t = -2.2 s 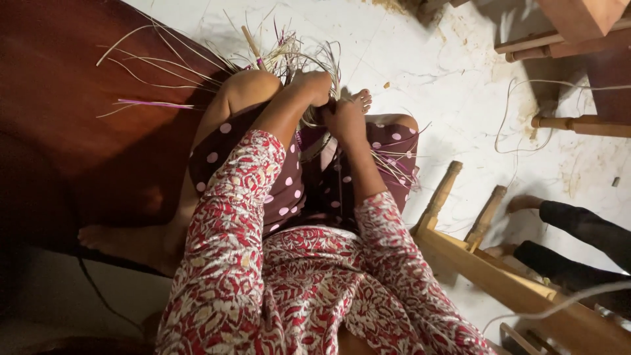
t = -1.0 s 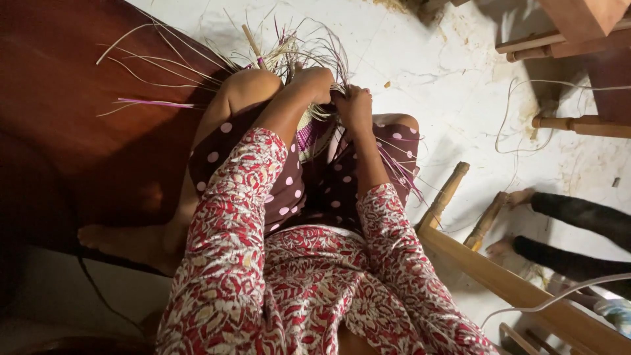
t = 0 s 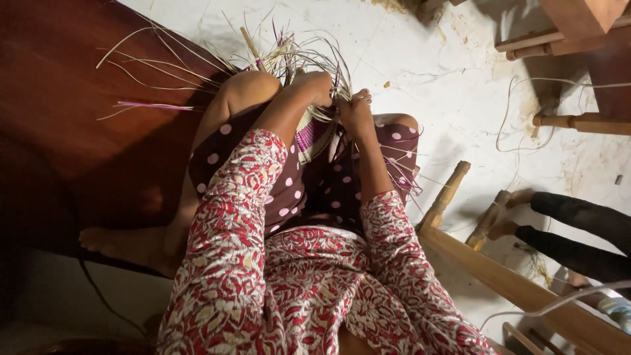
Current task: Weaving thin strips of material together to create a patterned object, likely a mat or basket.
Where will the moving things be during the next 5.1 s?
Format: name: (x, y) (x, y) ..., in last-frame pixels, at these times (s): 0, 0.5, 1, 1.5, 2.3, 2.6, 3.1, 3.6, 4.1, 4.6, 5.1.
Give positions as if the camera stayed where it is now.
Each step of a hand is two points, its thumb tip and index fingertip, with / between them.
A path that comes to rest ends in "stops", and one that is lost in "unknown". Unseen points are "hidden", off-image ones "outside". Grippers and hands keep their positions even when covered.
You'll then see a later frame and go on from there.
left hand: (327, 104)/(324, 98) (324, 99)/(327, 99) (329, 97)/(325, 93) (328, 105)/(322, 102) (330, 103)/(329, 101) (329, 102)/(327, 105) (324, 107)/(323, 105) (322, 103)/(323, 106) (333, 105)/(331, 105) (333, 100)/(330, 99) (335, 91)/(339, 96)
right hand: (333, 102)/(340, 111) (340, 102)/(347, 107) (328, 109)/(334, 117) (335, 110)/(348, 101) (336, 106)/(343, 101) (334, 110)/(341, 114) (331, 120)/(338, 122) (333, 104)/(339, 103) (336, 109)/(342, 101) (346, 107)/(351, 101) (352, 97)/(350, 102)

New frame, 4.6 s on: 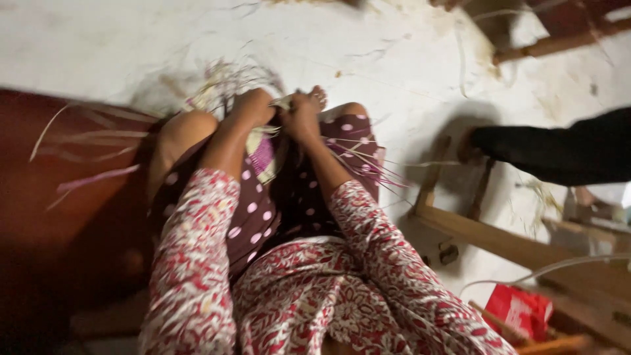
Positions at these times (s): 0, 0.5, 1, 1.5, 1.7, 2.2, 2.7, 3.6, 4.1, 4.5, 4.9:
left hand: (272, 106)/(270, 106) (268, 98)/(274, 101) (274, 97)/(271, 98) (234, 57)/(236, 51) (222, 53)/(221, 43) (216, 36)/(206, 27) (285, 85)/(269, 102) (261, 98)/(265, 108) (261, 110)/(266, 114) (299, 91)/(302, 99) (297, 82)/(305, 75)
right hand: (284, 109)/(288, 102) (280, 100)/(282, 104) (271, 128)/(273, 117) (330, 178)/(306, 171) (341, 185)/(316, 182) (371, 231)/(358, 230) (302, 107)/(298, 111) (279, 106)/(281, 112) (278, 106)/(277, 111) (280, 105)/(282, 90) (278, 104)/(277, 110)

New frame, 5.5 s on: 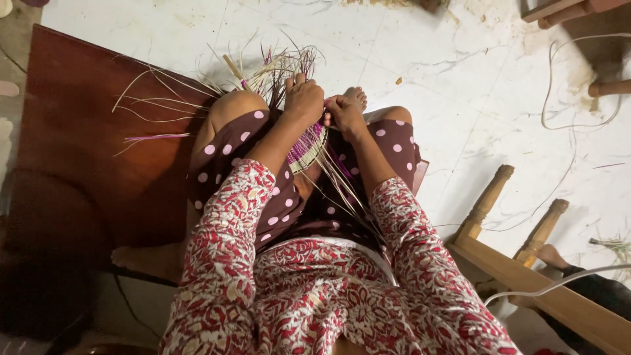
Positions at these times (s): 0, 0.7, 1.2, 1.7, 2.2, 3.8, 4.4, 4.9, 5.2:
left hand: (317, 102)/(318, 104) (382, 41)/(394, 37) (312, 102)/(314, 105) (388, 52)/(399, 50) (318, 97)/(312, 106) unknown

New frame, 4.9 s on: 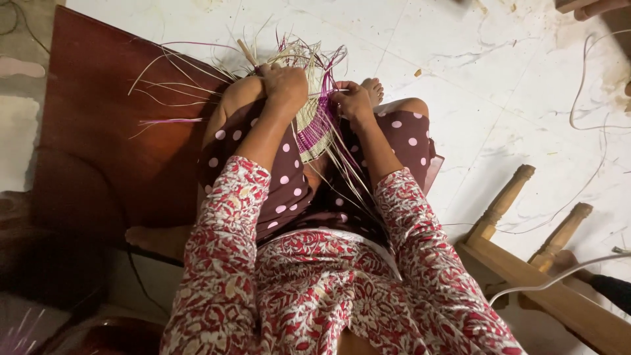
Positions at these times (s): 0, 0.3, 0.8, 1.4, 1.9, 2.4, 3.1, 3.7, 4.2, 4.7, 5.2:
left hand: (297, 90)/(297, 91) (293, 93)/(297, 96) (291, 89)/(295, 99) (291, 95)/(292, 97) (289, 90)/(292, 101) (290, 93)/(294, 100) (293, 94)/(292, 99) (213, 100)/(212, 110) (211, 120)/(216, 125) (269, 66)/(255, 78) (289, 84)/(288, 88)
right hand: (331, 93)/(334, 89) (338, 97)/(336, 90) (342, 93)/(341, 92) (341, 99)/(339, 94) stops

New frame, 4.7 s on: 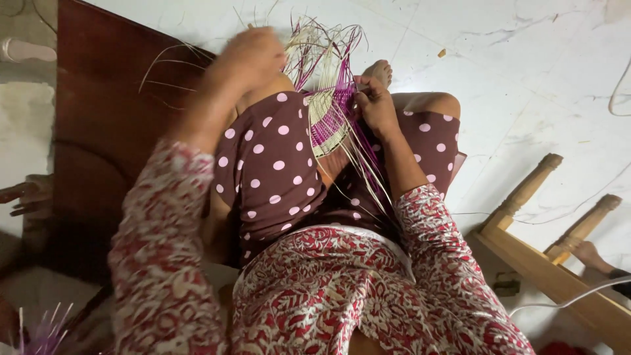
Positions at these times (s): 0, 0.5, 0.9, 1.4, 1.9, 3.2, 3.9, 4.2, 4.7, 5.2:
cream and purple woven basket with loose strips: (327, 97) (323, 98) (324, 98) (318, 103) (321, 106) (321, 101) (319, 102) (318, 103) (319, 105) (314, 108)
left hand: (278, 62)/(263, 75) (300, 78)/(298, 82) (304, 88)/(304, 83) (280, 89)/(265, 81) (210, 117)/(216, 120) (307, 88)/(305, 86) (304, 82)/(304, 85) (303, 81)/(303, 84) (306, 76)/(305, 82) (252, 76)/(242, 62)

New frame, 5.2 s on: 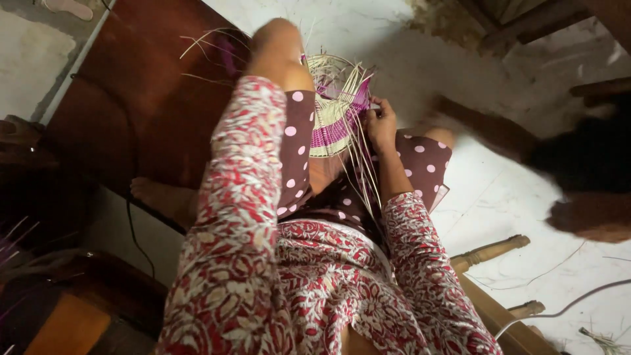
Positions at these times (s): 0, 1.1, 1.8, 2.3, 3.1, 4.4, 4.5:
left hand: (292, 61)/(286, 50) (264, 66)/(256, 65) (332, 95)/(334, 93) (326, 81)/(325, 87) (330, 94)/(329, 91) (334, 94)/(335, 88) (332, 87)/(333, 86)
right hand: (370, 111)/(369, 99) (370, 107)/(369, 97) (367, 108)/(369, 96) (333, 91)/(339, 105) (343, 89)/(342, 91) (341, 92)/(348, 96) (337, 93)/(341, 96)

